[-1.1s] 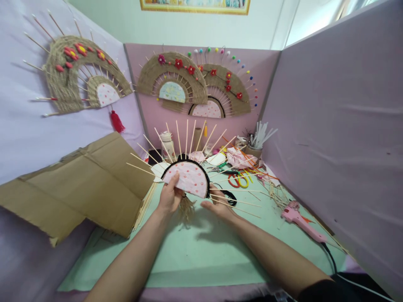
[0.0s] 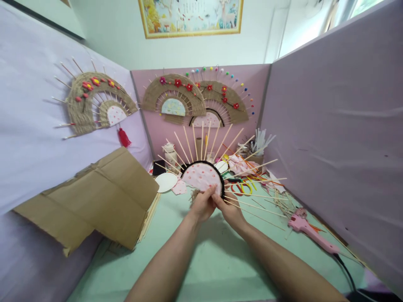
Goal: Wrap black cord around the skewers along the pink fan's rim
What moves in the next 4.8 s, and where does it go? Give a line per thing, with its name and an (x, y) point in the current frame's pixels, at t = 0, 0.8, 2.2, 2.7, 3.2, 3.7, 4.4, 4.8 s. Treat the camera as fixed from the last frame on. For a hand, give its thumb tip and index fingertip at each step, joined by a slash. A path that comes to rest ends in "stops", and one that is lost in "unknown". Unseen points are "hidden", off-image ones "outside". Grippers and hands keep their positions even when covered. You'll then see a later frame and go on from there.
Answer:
pink semicircular fan with skewers: (203, 178) (186, 177) (182, 176) (183, 175) (182, 175) (188, 176) stops
coil of black cord: hidden hidden (228, 207) (252, 224) (253, 224) (255, 222) (252, 227) (253, 223)
left hand: (216, 185)/(221, 182) (198, 181)/(203, 178) (194, 179)/(199, 176) (196, 179)/(200, 177) (195, 179)/(200, 177) (200, 181)/(206, 181) (200, 182)/(204, 182) (199, 181)/(200, 179)
right hand: (214, 194)/(211, 192) (210, 202)/(206, 202) (234, 180)/(232, 175) (257, 177)/(257, 177) (234, 196)/(236, 203) (212, 225)/(215, 229) (218, 219)/(221, 223) (237, 204)/(241, 210)

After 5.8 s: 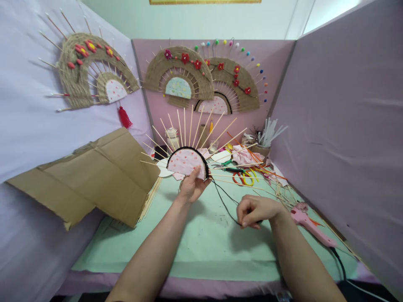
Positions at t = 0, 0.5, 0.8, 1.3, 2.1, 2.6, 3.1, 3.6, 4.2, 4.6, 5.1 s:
pink semicircular fan with skewers: (188, 162) (201, 167) (210, 170) (214, 173) (210, 171) (208, 170) (197, 166) (191, 165) (194, 166) (196, 168) (203, 169)
left hand: (199, 167)/(202, 165) (211, 172)/(216, 174) (220, 179)/(222, 178) (225, 184)/(227, 183) (222, 182)/(223, 181) (222, 182)/(223, 180) (210, 173)/(211, 172) (203, 168)/(204, 167) (207, 171)/(208, 170) (210, 173)/(210, 172) (214, 176)/(216, 176)
right hand: (243, 226)/(244, 228) (221, 211)/(224, 217) (225, 193)/(228, 198) (243, 174)/(243, 178) (247, 170)/(248, 174) (250, 169)/(252, 174) (252, 168)/(255, 174) (254, 176)/(259, 179) (268, 175)/(272, 181) (268, 169)/(270, 174) (264, 169)/(266, 171)

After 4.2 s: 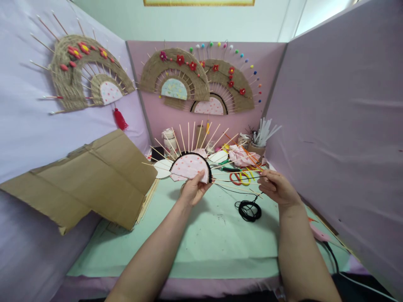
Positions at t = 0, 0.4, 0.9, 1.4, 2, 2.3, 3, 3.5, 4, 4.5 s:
pink semicircular fan with skewers: (191, 167) (193, 168) (200, 170) (215, 177) (211, 174) (209, 174) (205, 171) (198, 169) (205, 171) (209, 173)
left hand: (204, 171)/(205, 170) (207, 173)/(207, 172) (211, 177)/(213, 176) (225, 189)/(228, 189) (221, 185)/(225, 185) (219, 184)/(225, 184) (215, 180)/(219, 180) (209, 175)/(211, 175) (214, 180)/(218, 181) (217, 185)/(222, 184)
right hand: (263, 174)/(267, 179) (263, 168)/(265, 173) (260, 168)/(261, 170) (255, 166)/(256, 168) (257, 165)/(259, 167) (260, 165)/(262, 169) (260, 166)/(264, 171) (287, 167)/(291, 172) (277, 164)/(285, 163) (267, 164)/(270, 162)

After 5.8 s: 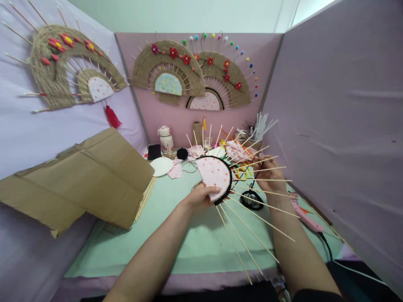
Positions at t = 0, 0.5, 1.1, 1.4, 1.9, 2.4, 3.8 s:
pink semicircular fan with skewers: (215, 175) (204, 168) (197, 166) (200, 167) (209, 171) (220, 180) (200, 168)
left hand: (222, 191)/(227, 186) (213, 179)/(215, 174) (207, 174)/(208, 171) (210, 176)/(211, 172) (213, 186)/(218, 179) (221, 197)/(231, 188) (206, 180)/(212, 171)
right hand: (263, 158)/(266, 157) (267, 159)/(270, 157) (272, 160)/(274, 159) (274, 160)/(277, 160) (262, 159)/(268, 159) (261, 158)/(265, 158) (267, 160)/(269, 157)

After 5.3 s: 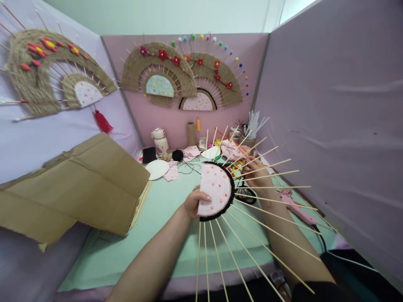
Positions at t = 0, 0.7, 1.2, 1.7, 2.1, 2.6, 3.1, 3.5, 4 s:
pink semicircular fan with skewers: (216, 188) (203, 179) (198, 175) (201, 179) (207, 186) (202, 186) (190, 181) (190, 181) (187, 178)
coil of black cord: (246, 195) (245, 195) (247, 186) (249, 191) (245, 193) (231, 175) (214, 171) (219, 169) (223, 172)
left hand: (210, 200)/(222, 184) (198, 189)/(211, 173) (193, 184)/(204, 170) (194, 189)/(208, 172) (198, 198)/(216, 180) (190, 183)/(211, 179) (180, 188)/(199, 171) (182, 185)/(196, 167) (178, 181)/(193, 166)
right hand: (245, 160)/(249, 159) (253, 157)/(256, 159) (267, 155)/(267, 154) (254, 157)/(257, 157) (243, 160)/(247, 159) (226, 145)/(231, 144) (204, 140)/(206, 137) (208, 138)/(211, 137) (214, 136)/(217, 135)

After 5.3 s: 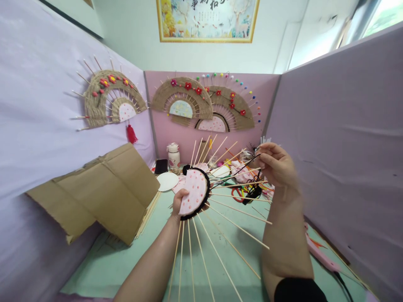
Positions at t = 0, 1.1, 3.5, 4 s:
pink semicircular fan with skewers: (195, 191) (208, 203) (201, 191) (198, 194)
coil of black cord: (252, 194) (231, 195) hidden hidden
left hand: (188, 192)/(202, 179) (199, 204)/(217, 192) (196, 185)/(202, 190) (193, 187)/(187, 199)
right hand: (260, 155)/(262, 148) (218, 163)/(219, 160) unknown

